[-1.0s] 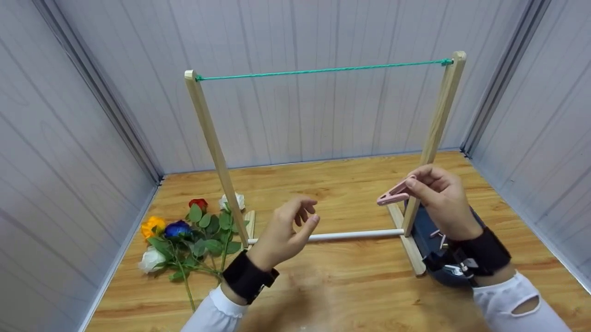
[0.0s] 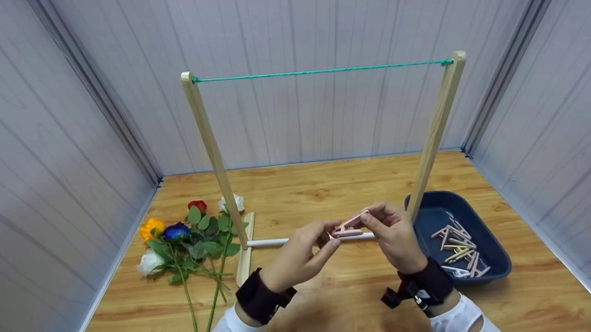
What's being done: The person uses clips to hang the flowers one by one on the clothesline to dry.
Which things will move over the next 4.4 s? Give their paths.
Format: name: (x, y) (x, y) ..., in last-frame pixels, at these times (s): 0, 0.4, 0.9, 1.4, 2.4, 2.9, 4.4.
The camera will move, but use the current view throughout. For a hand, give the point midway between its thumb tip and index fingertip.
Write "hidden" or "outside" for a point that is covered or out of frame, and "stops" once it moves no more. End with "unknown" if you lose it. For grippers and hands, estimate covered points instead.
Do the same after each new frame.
pink clothespin: (349, 229) (347, 232) (343, 233) (339, 235) (345, 242) stops
left hand: (339, 231) (342, 234) (336, 236) (334, 238) (337, 244) (329, 233) (228, 247)
right hand: (359, 214) (354, 220) (353, 217) (343, 231) (342, 244) (347, 241) (346, 247)

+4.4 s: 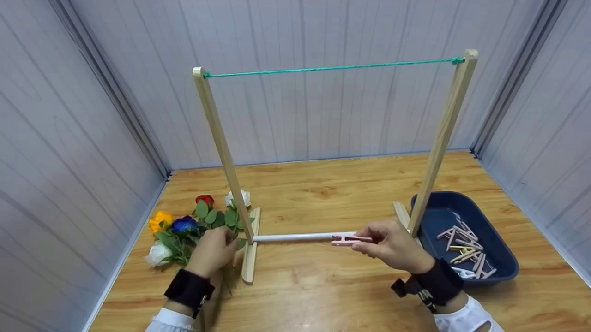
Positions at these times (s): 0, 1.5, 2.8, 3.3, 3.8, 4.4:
pink clothespin: (350, 240) (351, 239) (350, 240) (350, 240) (350, 239) (348, 215)
white rose with long stem: (233, 225) (227, 204) (224, 213) stops
left hand: (234, 241) (222, 222) (222, 218) (229, 216) (216, 199) (218, 180)
right hand: (351, 244) (352, 243) (352, 244) (352, 244) (351, 243) (350, 218)

